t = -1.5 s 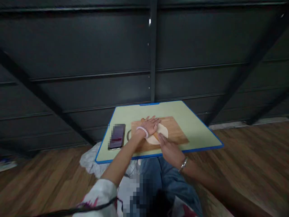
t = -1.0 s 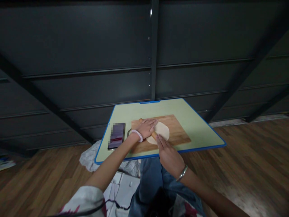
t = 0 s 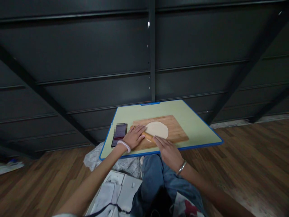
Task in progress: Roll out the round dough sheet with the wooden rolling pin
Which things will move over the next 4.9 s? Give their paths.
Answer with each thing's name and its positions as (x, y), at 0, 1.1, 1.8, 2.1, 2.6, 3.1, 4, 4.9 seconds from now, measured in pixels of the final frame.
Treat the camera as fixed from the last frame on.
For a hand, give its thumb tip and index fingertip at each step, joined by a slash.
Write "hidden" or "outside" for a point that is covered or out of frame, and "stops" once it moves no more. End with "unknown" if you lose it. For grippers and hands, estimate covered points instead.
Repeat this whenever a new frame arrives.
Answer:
wooden rolling pin: (149, 137) (152, 134) (151, 140) (151, 140) (151, 129) (150, 128) (153, 139) (155, 126)
left hand: (145, 135)/(146, 128) (148, 129)/(151, 125) (146, 142)/(147, 134) (151, 141)/(149, 133) (148, 120)/(147, 119) (146, 119)/(144, 120) (152, 141)/(152, 135) (152, 119)/(150, 118)
right hand: (162, 147)/(153, 138) (157, 134)/(159, 127) (162, 148)/(155, 138) (161, 143)/(160, 131) (154, 120)/(153, 117) (153, 118)/(153, 116) (161, 140)/(159, 134) (154, 119)/(153, 118)

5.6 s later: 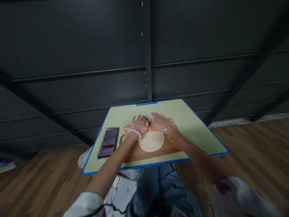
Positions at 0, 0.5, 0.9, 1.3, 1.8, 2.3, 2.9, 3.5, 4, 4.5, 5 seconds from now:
wooden rolling pin: (149, 128) (149, 140) (150, 141) (153, 138) (157, 135) (162, 132) (156, 136) (150, 142) (148, 138) (146, 129) (147, 128)
left hand: (147, 121)/(147, 121) (146, 144)/(148, 133) (147, 144)/(149, 133) (153, 134)/(155, 125) (160, 127)/(161, 122) (168, 119)/(167, 118) (155, 128)/(157, 124) (145, 145)/(146, 136) (148, 140)/(144, 130) (145, 120)/(142, 117) (140, 122)/(136, 116)
right hand: (150, 119)/(150, 116) (149, 147)/(149, 136) (146, 156)/(150, 142) (149, 152)/(154, 136) (157, 143)/(159, 131) (165, 134)/(162, 128) (154, 145)/(158, 133) (156, 155)/(154, 141) (152, 144)/(148, 133) (147, 120)/(146, 120) (148, 118)/(147, 119)

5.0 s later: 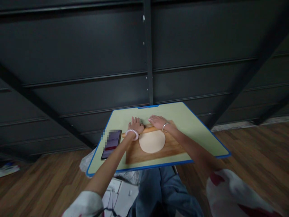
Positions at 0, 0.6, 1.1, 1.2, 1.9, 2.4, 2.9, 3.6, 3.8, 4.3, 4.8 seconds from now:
wooden rolling pin: (149, 130) (150, 138) (154, 149) (154, 150) (151, 135) (150, 130) (149, 132) (155, 143) (157, 147) (158, 146) (147, 140)
left hand: (142, 124)/(139, 119) (146, 137)/(145, 132) (152, 159)/(152, 147) (152, 162)/(153, 148) (150, 130)/(149, 123) (146, 117)/(146, 111) (145, 124)/(139, 117) (155, 145)/(147, 135) (158, 155)/(153, 143) (170, 162)/(161, 144) (157, 149)/(146, 136)
right hand: (150, 121)/(149, 121) (153, 136)/(148, 130) (170, 151)/(159, 144) (169, 153)/(159, 146) (152, 129)/(150, 126) (149, 118)/(149, 118) unknown

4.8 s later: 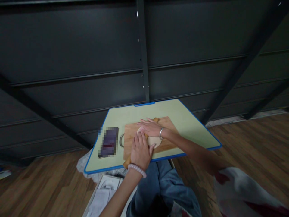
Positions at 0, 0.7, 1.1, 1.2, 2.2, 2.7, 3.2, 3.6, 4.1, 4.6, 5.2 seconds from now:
wooden rolling pin: (144, 136) (136, 134) (143, 139) (144, 140) (157, 143) (162, 138) (162, 139) (153, 142) (148, 141) (146, 132) (145, 130)
left hand: (154, 144)/(143, 132) (138, 134)/(126, 128) (145, 146)/(137, 137) (146, 148)/(138, 138) (159, 134)/(161, 127) (171, 129)/(172, 123) (168, 131)/(171, 125) (155, 145)/(153, 134) (150, 140)/(143, 131) (142, 122)/(140, 123) (140, 122)/(138, 121)
right hand: (141, 130)/(137, 126) (128, 123)/(129, 121) (143, 132)/(139, 128) (145, 134)/(141, 130) (158, 157)/(158, 142) (168, 149)/(168, 138) (168, 149)/(168, 137) (161, 152)/(161, 141) (159, 137)/(158, 129) (151, 117)/(152, 114) (150, 116)/(151, 115)

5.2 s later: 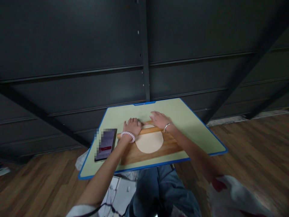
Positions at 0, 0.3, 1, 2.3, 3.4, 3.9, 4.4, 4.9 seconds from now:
wooden rolling pin: (145, 131) (146, 137) (148, 151) (151, 138) (155, 134) (150, 142) (145, 148) (148, 140)
left hand: (139, 122)/(137, 121) (140, 133)/(137, 127) (138, 155)/(139, 146) (151, 127)/(152, 122) (158, 122)/(160, 118) (148, 134)/(154, 128) (140, 142)/(146, 134) (146, 160)/(148, 142)
right hand: (151, 116)/(151, 115) (153, 129)/(151, 124) (159, 154)/(152, 149) (154, 148)/(156, 133) (158, 136)/(157, 128) (158, 152)/(150, 141) (153, 159)/(144, 151) (160, 148)/(152, 136)

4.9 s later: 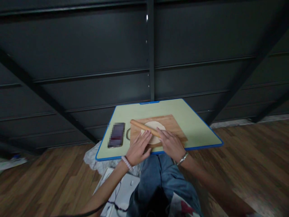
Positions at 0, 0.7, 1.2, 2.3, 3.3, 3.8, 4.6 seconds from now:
wooden rolling pin: (153, 131) (168, 117) (168, 118) (168, 117) (155, 135) (153, 129) (151, 122)
left hand: (150, 148)/(152, 133) (165, 137)/(160, 128) (151, 137)/(156, 129) unknown
right hand: (163, 138)/(156, 128) (170, 115)/(167, 118) (169, 115)/(167, 119) (170, 115)/(167, 119) (162, 138)/(153, 133) (155, 125)/(152, 119) (151, 110)/(151, 111)

